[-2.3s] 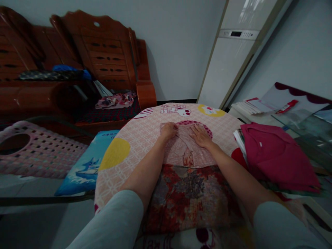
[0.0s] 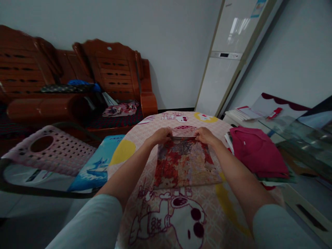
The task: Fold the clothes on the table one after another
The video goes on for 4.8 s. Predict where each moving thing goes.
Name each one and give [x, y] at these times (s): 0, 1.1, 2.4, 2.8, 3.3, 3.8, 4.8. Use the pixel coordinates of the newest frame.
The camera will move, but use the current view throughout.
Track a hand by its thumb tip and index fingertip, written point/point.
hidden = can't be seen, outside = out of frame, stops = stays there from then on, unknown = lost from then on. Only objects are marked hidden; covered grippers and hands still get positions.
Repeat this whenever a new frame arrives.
pink and red floral top: [185, 160] [182, 156] [185, 151] [185, 157] [187, 160] [184, 159] [182, 161]
left hand: [168, 140]/[170, 140] [175, 138]/[178, 134] [166, 131]/[168, 126] [164, 156]/[170, 152] [169, 165]/[168, 167] [186, 157]/[192, 150] [175, 146]/[180, 142]
right hand: [197, 139]/[194, 139] [190, 136]/[188, 136] [201, 131]/[200, 128] [207, 152]/[202, 146] [207, 157]/[205, 157] [193, 154]/[188, 147] [196, 154]/[190, 149]

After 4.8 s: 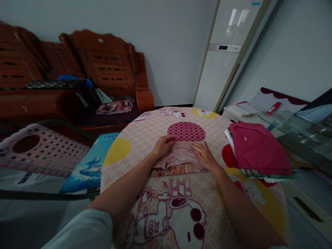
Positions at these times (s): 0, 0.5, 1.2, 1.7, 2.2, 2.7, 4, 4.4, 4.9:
left hand: [173, 143]/[178, 138] [175, 148]/[180, 145] [179, 153]/[182, 145] [179, 153]/[184, 148] [185, 164]/[185, 165] [182, 163]/[185, 163] [182, 153]/[185, 151] [182, 153]/[186, 151] [186, 155]/[189, 150]
right hand: [195, 150]/[189, 146] [194, 151]/[189, 146] [191, 154]/[188, 145] [192, 152]/[188, 146] [193, 152]/[189, 146] [191, 160]/[190, 158] [190, 154]/[188, 157] stops

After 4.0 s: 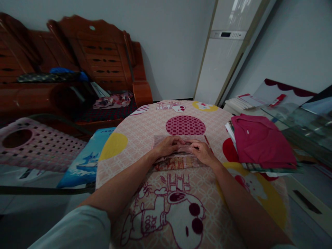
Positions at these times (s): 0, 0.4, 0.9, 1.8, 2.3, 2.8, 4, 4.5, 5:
right hand: [189, 149]/[187, 151] [190, 149]/[190, 153] [189, 149]/[188, 152] [189, 149]/[188, 151] [190, 152]/[188, 151] [195, 153]/[188, 152] [166, 168]/[163, 170] [178, 156]/[173, 156] [200, 155]/[203, 158]

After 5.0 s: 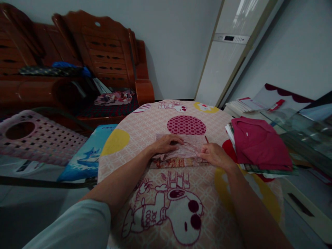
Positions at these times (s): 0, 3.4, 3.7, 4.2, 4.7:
left hand: [176, 148]/[184, 145] [178, 147]/[183, 145] [173, 137]/[176, 135] [161, 139]/[157, 139] [162, 141]/[157, 141]

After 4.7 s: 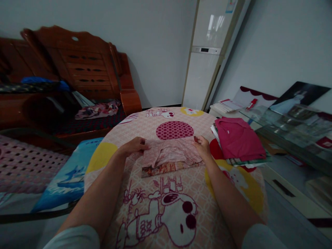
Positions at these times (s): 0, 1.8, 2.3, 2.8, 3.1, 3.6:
pink and red floral top: [172, 156] [213, 133] [123, 132] [153, 129] [157, 141] [158, 150]
magenta shirt: [238, 138] [238, 138] [232, 136] [231, 137] [229, 140] [228, 138]
right hand: [193, 142]/[194, 140] [266, 151]/[261, 155] [236, 138]/[240, 137] [243, 134]/[243, 134] [235, 128]/[235, 130] [236, 139]/[235, 137]

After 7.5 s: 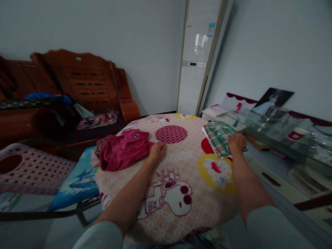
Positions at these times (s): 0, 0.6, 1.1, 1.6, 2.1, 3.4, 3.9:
green plaid garment: [222, 137] [174, 147] [175, 149] [175, 150] [174, 150] hidden hidden
white printed T-shirt: hidden [226, 139] [226, 139] [222, 138] [222, 138] [172, 144] hidden
left hand: [164, 148]/[167, 145] [163, 141]/[162, 146] [173, 148]/[172, 152] [169, 145]/[165, 151] [167, 144]/[163, 150] unknown
right hand: [230, 135]/[228, 135] [192, 132]/[190, 133] [198, 135]/[196, 136] [230, 140]/[228, 140] [228, 133]/[228, 136] [170, 147]/[168, 147] [185, 142]/[185, 147]

